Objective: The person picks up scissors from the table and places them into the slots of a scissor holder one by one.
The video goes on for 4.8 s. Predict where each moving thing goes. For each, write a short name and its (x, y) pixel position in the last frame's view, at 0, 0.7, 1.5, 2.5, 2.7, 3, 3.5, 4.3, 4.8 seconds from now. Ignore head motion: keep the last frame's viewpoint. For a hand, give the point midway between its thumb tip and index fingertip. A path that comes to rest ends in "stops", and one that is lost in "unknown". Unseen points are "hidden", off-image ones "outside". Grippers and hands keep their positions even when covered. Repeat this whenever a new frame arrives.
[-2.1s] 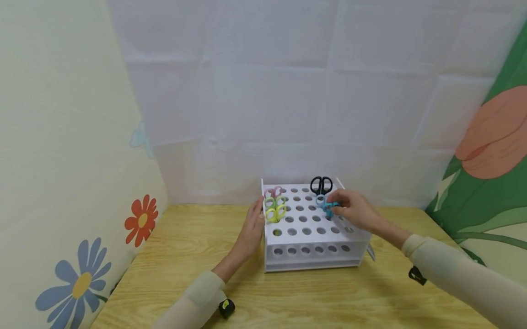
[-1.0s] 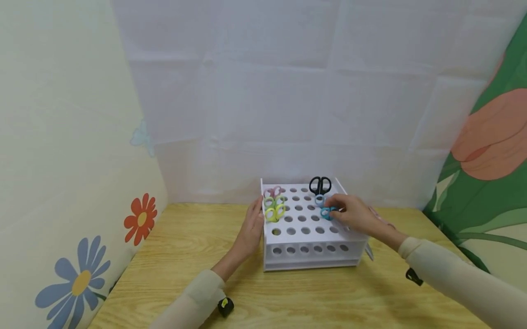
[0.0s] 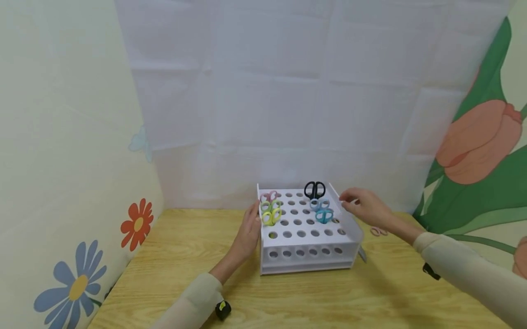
small pink scissors: (376, 229) (376, 229) (372, 223) (373, 223) (373, 223) (369, 222) (368, 221) (372, 216) (373, 214)
right hand: (332, 203) (357, 208) (369, 221) (372, 230) (369, 230) (367, 228) (365, 222) (368, 212) (367, 209)

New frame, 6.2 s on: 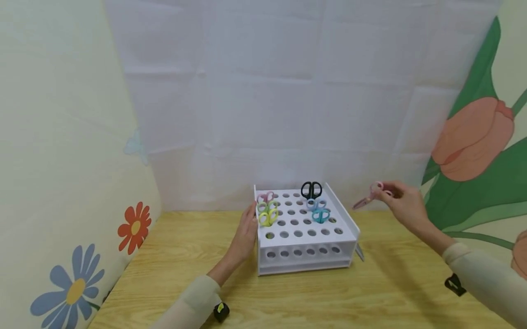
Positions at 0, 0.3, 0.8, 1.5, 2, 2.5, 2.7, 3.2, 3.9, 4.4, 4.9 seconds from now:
small pink scissors: (371, 196) (369, 190) (351, 190) (312, 200) (294, 203) (288, 210) (286, 213) (284, 217) stops
right hand: (368, 189) (366, 182) (350, 181) (309, 188) (287, 192) (278, 204) (275, 210) (273, 216) (271, 218) (271, 216) (294, 213)

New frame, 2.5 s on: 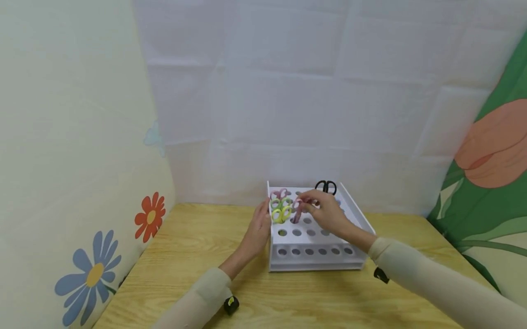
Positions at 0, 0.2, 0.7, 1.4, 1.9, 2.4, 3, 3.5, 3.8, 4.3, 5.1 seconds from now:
right hand: (290, 202) (286, 208) (284, 213) (282, 216) (283, 214) (305, 212) (348, 214) (368, 216) (369, 219) (366, 222) (365, 221)

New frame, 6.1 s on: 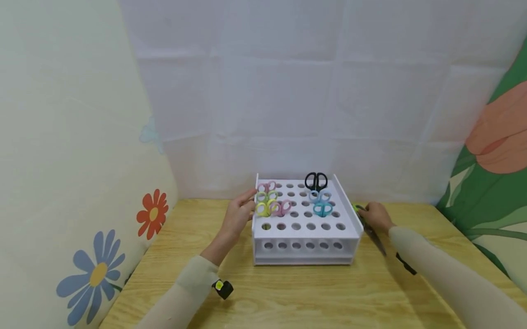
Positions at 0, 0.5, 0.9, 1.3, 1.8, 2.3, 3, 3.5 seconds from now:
large green and grey kitchen scissors: (369, 228) (368, 229) (367, 231) (370, 236) (374, 241) (379, 244) (390, 224) (392, 185)
right hand: (352, 216) (355, 217) (356, 216) (354, 220) (357, 220) (361, 219) (374, 195) (379, 159)

